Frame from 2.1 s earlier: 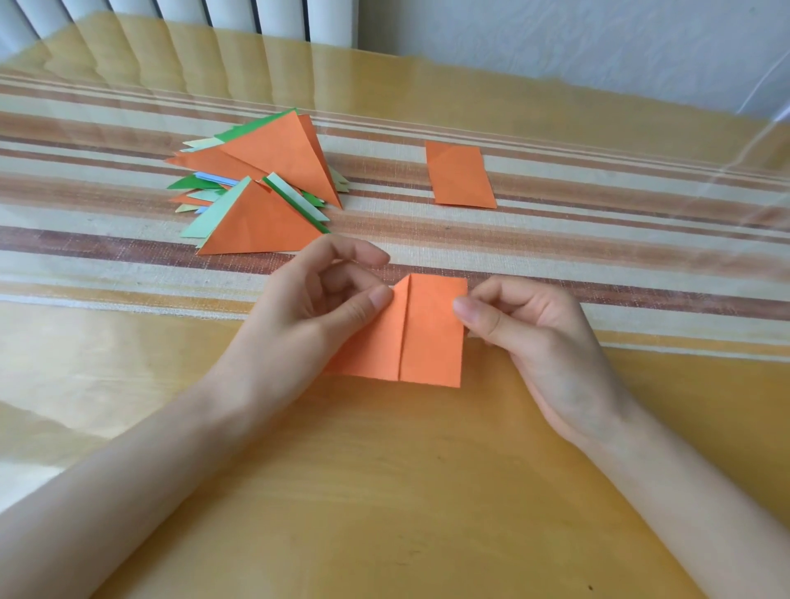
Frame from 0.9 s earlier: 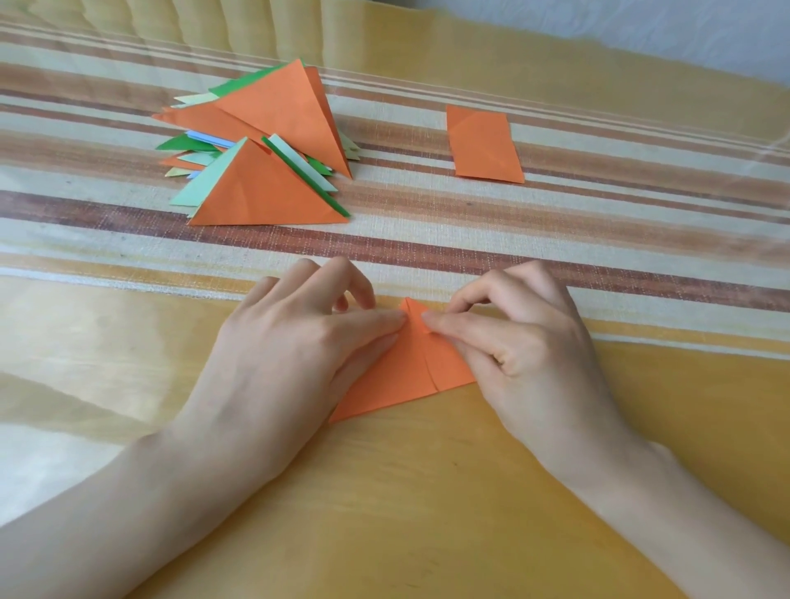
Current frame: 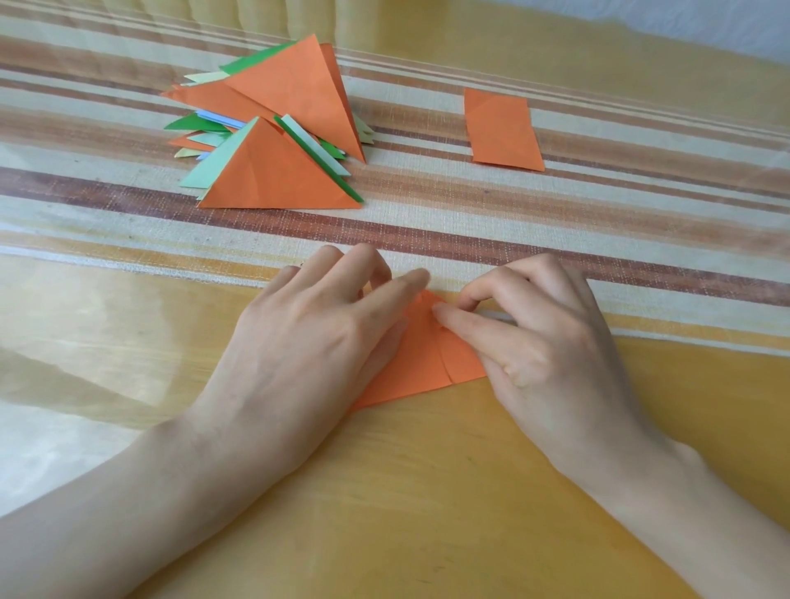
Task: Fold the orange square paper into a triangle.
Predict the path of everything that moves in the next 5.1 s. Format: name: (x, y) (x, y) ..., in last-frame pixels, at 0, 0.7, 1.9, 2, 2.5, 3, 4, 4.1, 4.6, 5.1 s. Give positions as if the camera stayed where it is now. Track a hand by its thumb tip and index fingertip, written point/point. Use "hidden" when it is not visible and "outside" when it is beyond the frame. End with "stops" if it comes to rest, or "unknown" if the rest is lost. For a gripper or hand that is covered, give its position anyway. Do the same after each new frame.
orange paper: (427, 353) (435, 348) (423, 364) (418, 345) (417, 352) (436, 369) (439, 369) (433, 372) (437, 379) (435, 370)
left hand: (396, 314)/(409, 284) (377, 324)/(405, 285) (447, 343)/(413, 299) (472, 424)/(422, 296) (466, 449)/(431, 301) (394, 322)/(398, 326) (411, 317)/(398, 312) (408, 316)/(396, 313) (346, 345)/(388, 326) (331, 332)/(363, 314)
right hand: (481, 306)/(447, 299) (522, 331)/(500, 334) (447, 326)/(460, 316) (449, 323)/(461, 296) (435, 323)/(450, 317) (402, 323)/(396, 280) (415, 321)/(431, 324) (416, 318)/(440, 329) (479, 399)/(436, 340) (518, 385)/(468, 338)

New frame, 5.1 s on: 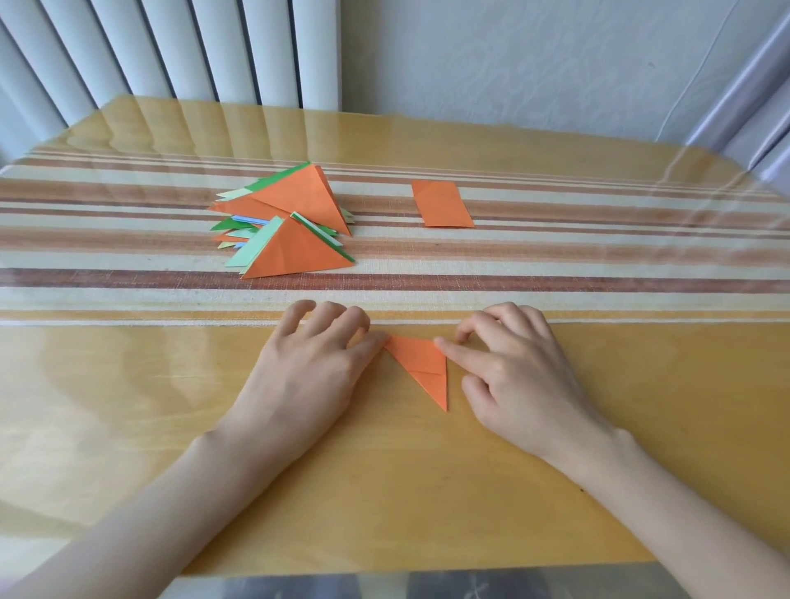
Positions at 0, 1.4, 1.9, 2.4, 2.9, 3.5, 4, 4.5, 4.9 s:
orange paper: (423, 363) (423, 307) (425, 332) (415, 339) (414, 342) (429, 320) (425, 317) (423, 332) (418, 344)
left hand: (349, 347)/(367, 335) (388, 307)/(404, 274) (408, 298)/(416, 307) (400, 283)/(399, 305) (403, 295)/(402, 299) (371, 289)/(402, 291) (390, 293)/(391, 293) (391, 304)/(391, 311) (380, 315)/(377, 310)
right hand: (478, 359)/(442, 340) (440, 292)/(435, 268) (434, 292)/(431, 291) (444, 332)/(398, 292) (417, 305)/(416, 310) (444, 287)/(443, 291) (450, 268)/(430, 293) (426, 304)/(428, 329) (422, 319)/(434, 310)

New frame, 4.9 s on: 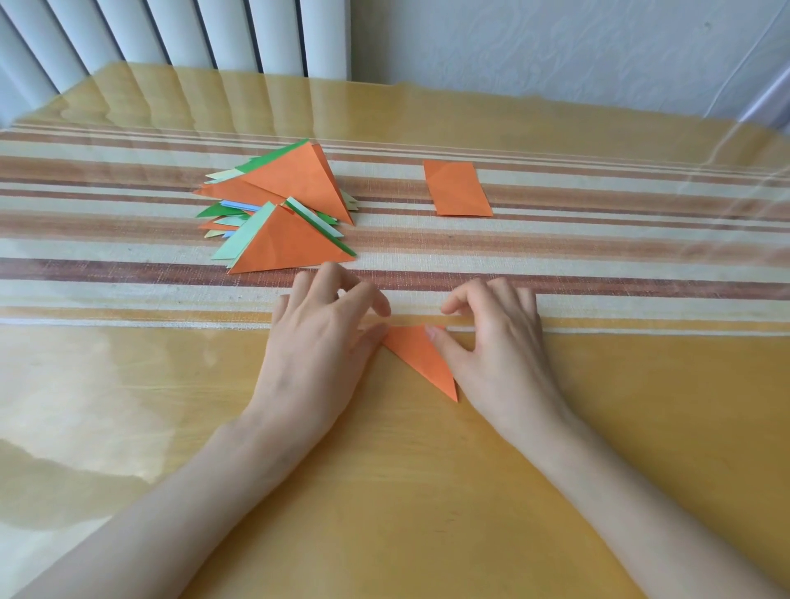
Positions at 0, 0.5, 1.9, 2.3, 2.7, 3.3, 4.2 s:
orange paper: (423, 353) (428, 355) (287, 248) (296, 242) (297, 240) (286, 251) (286, 251)
orange paper: (457, 188) (457, 188) (457, 188) (457, 188) (443, 192) (446, 267) (438, 335)
left hand: (381, 320)/(378, 314) (398, 352)/(397, 344) (263, 276)/(267, 288) (262, 263)/(267, 268) (258, 262)/(262, 261) (394, 260)/(391, 250) (461, 280)/(488, 242)
right hand: (429, 324)/(443, 314) (508, 387)/(456, 388) (297, 270)/(298, 251) (374, 210)/(372, 184) (420, 219)/(448, 192) (453, 325)/(457, 314) (482, 301)/(491, 260)

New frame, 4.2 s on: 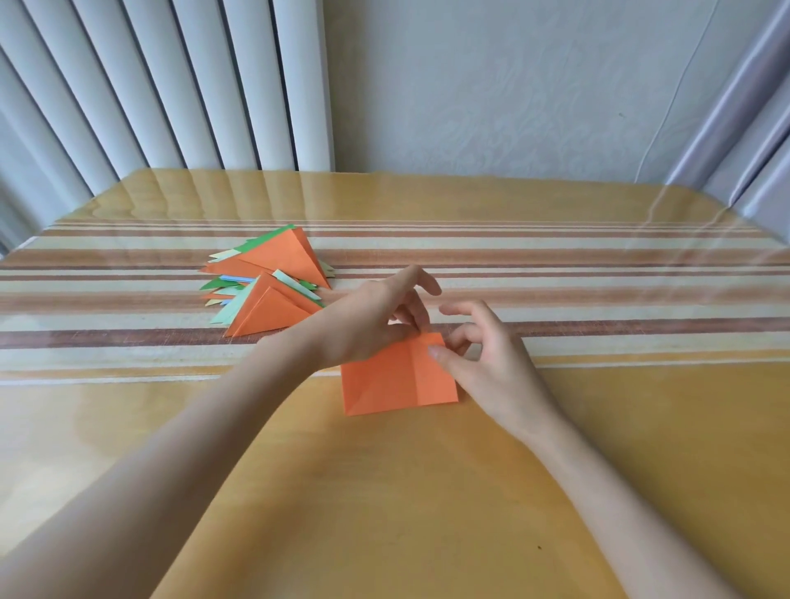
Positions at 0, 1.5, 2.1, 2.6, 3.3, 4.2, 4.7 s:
orange paper: (395, 377) (370, 379) (354, 377) (353, 378) (361, 375) (371, 370) (364, 378)
left hand: (413, 330)/(432, 297) (339, 409)/(341, 403) (327, 404)/(307, 419) (317, 419)/(330, 410) (327, 438)/(320, 414) (357, 422)/(355, 398) (298, 440)/(308, 421)
right hand: (427, 345)/(433, 312) (369, 413)/(372, 414) (354, 367)/(379, 384) (353, 372)/(381, 381) (334, 394)/(384, 358) (433, 414)/(387, 386) (432, 414)/(391, 386)

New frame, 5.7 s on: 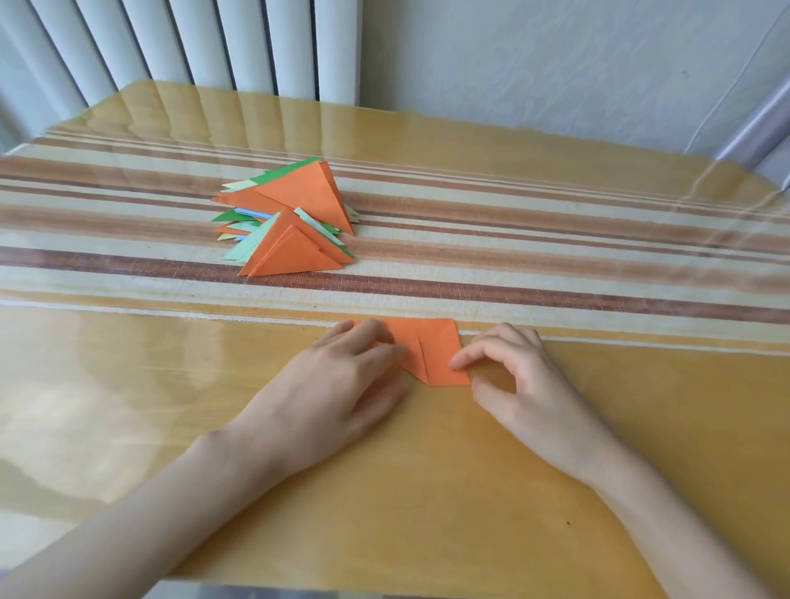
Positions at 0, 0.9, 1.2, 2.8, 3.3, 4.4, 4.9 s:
orange paper: (422, 350) (420, 355) (415, 351) (405, 345) (417, 348) (403, 333) (399, 317)
left hand: (402, 381)/(402, 362) (420, 386)/(402, 362) (404, 396)/(405, 377) (378, 418)/(408, 395) (383, 413)/(415, 390) (387, 350)/(377, 331) (356, 318)/(361, 325)
right hand: (461, 379)/(443, 371) (438, 393)/(432, 381) (429, 366)/(441, 370) (418, 350)/(425, 354) (438, 363)/(445, 341) (418, 373)/(415, 355) (405, 358)/(388, 309)

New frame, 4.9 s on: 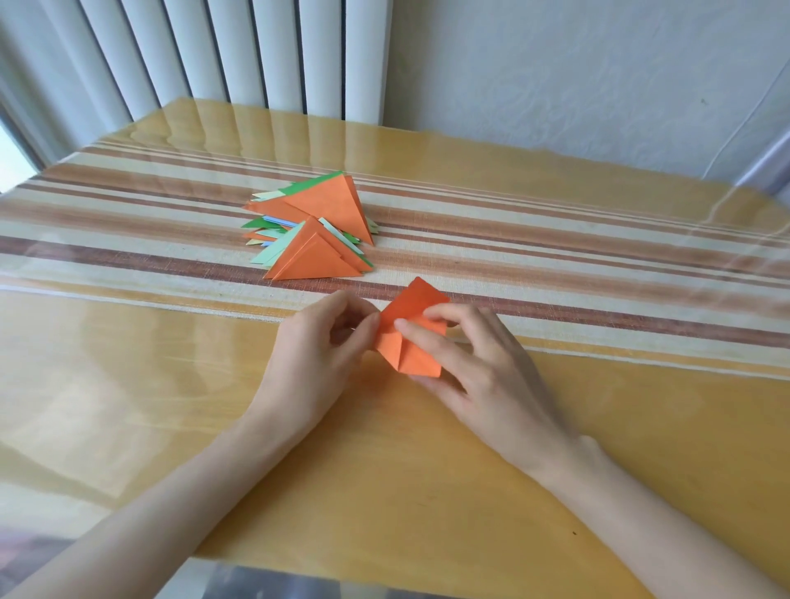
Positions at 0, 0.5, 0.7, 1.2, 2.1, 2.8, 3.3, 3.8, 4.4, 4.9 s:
orange paper: (413, 321) (426, 296) (431, 291) (439, 301) (424, 313) (408, 341) (319, 267) (313, 266) (323, 271) (326, 268)
left hand: (372, 320)/(376, 328) (387, 320)/(401, 303) (387, 317)/(404, 299) (396, 333)/(406, 302) (406, 332)/(403, 330) (385, 310)/(382, 318) (294, 265)/(283, 271) (281, 262)/(273, 263) (295, 291)/(296, 284) (296, 294)/(292, 286)
right hand: (418, 361)/(403, 314) (436, 327)/(426, 327) (431, 309)/(424, 315) (426, 310)/(445, 312) (453, 282)/(419, 306) (399, 330)/(404, 342) (330, 262)/(336, 262) (331, 270)/(346, 253) (383, 305)/(356, 286) (392, 310)/(356, 285)

